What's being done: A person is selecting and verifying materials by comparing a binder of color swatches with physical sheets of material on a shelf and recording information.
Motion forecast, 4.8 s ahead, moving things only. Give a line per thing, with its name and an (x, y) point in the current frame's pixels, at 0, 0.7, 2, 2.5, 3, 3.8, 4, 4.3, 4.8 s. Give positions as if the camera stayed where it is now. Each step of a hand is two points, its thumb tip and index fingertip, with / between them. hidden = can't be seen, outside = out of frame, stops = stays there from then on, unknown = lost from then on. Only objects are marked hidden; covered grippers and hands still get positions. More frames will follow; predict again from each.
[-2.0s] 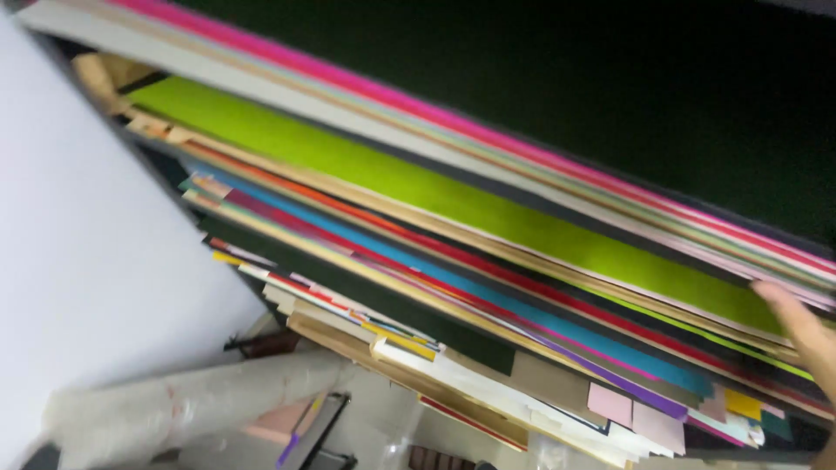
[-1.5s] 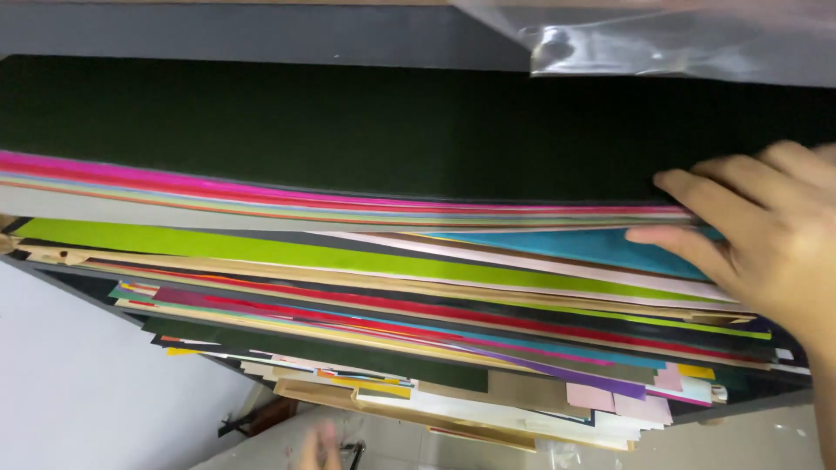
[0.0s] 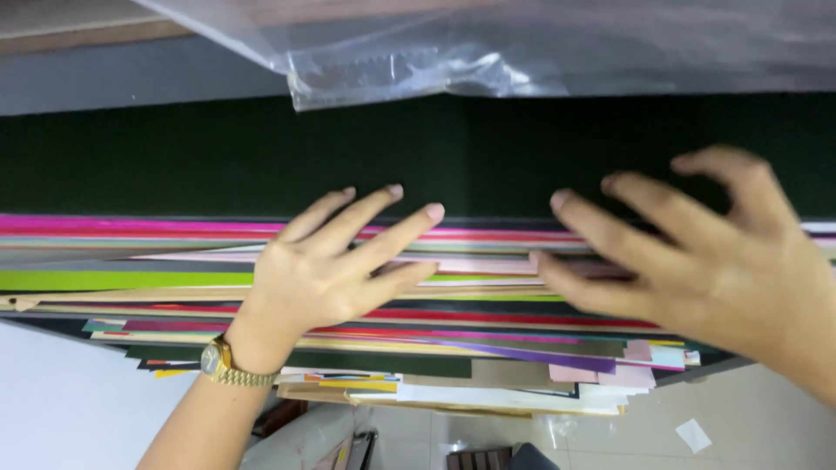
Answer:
stack of colored paper with dark green top sheet: (438, 176) (437, 138) (443, 156) (424, 169) (405, 164) (431, 154) (429, 154) (426, 148) (396, 128)
left hand: (441, 268)/(437, 239) (403, 216)/(429, 233) (513, 247)/(521, 249) (495, 267)/(506, 270) (493, 268)/(506, 267) (508, 274)/(510, 273) (496, 283)/(507, 270) (482, 279)/(491, 242) (484, 270)/(498, 240)
right hand: (580, 234)/(540, 243) (560, 204)/(571, 137) (561, 189)/(564, 175) (596, 259)/(555, 239) (598, 260)/(525, 227) (590, 256)/(539, 227) (599, 272)/(523, 250) (579, 242)/(518, 219) (559, 178)/(549, 90)

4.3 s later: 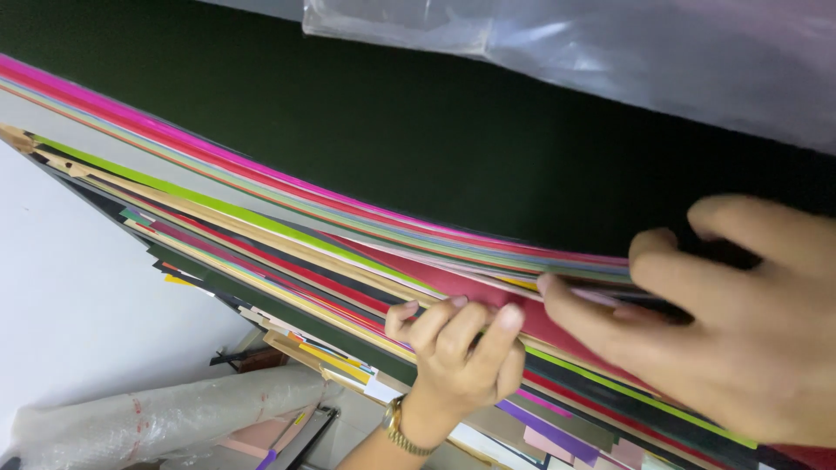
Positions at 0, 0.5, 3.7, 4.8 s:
stack of colored paper with dark green top sheet: (483, 170) (468, 137) (527, 137) (550, 191)
white sheet with color swatches: hidden hidden (330, 303) (416, 295)
left hand: (490, 330)/(515, 296) (497, 319)/(524, 294) (409, 347)/(378, 338) (568, 352)/(442, 287)
right hand: (617, 344)/(555, 287) (619, 257)/(646, 155) (798, 249)/(691, 299) (679, 370)/(623, 334)

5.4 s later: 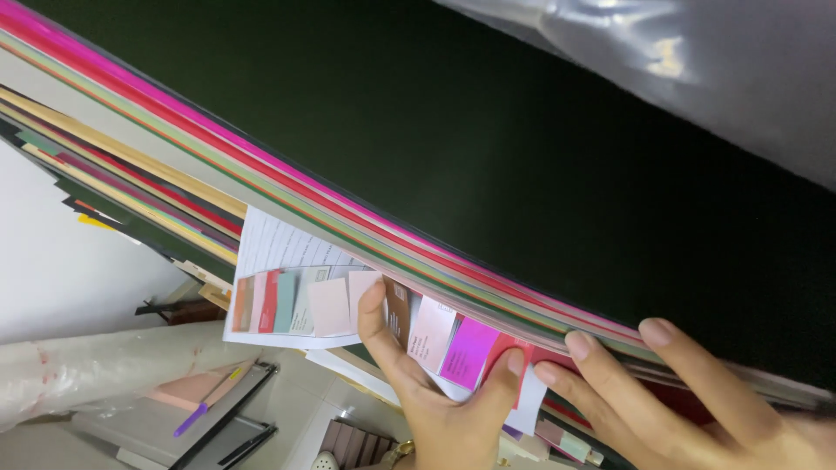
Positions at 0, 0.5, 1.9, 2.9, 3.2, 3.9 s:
stack of colored paper with dark green top sheet: (516, 196) hidden (518, 148) (538, 170) (536, 171) (523, 193)
white sheet with color swatches: (372, 311) (371, 311) (380, 346) (509, 391) (505, 401) (482, 381)
left hand: (514, 350)/(380, 282) (515, 361)/(378, 284) (467, 411)/(469, 414) (455, 391)/(462, 348) (428, 417)/(462, 366) (503, 409)/(504, 372)

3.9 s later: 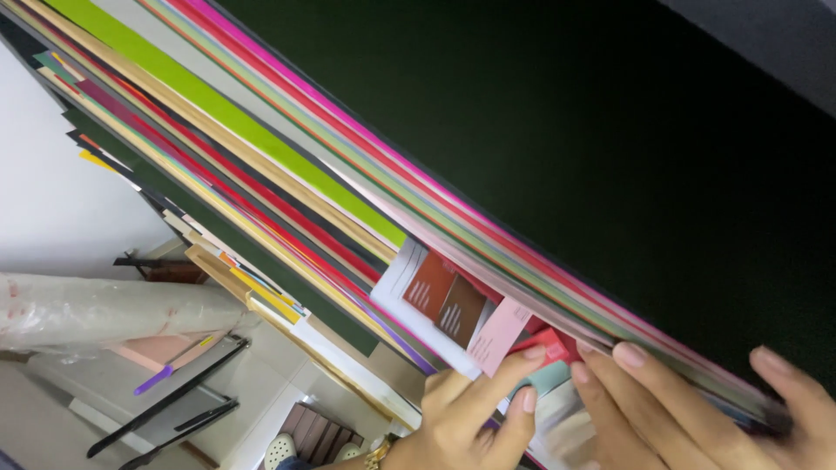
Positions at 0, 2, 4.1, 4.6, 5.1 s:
white sheet with color swatches: (509, 359) (133, 434) hidden hidden hidden
left hand: (527, 388)/(533, 352) outside/(133, 456) outside outside outside

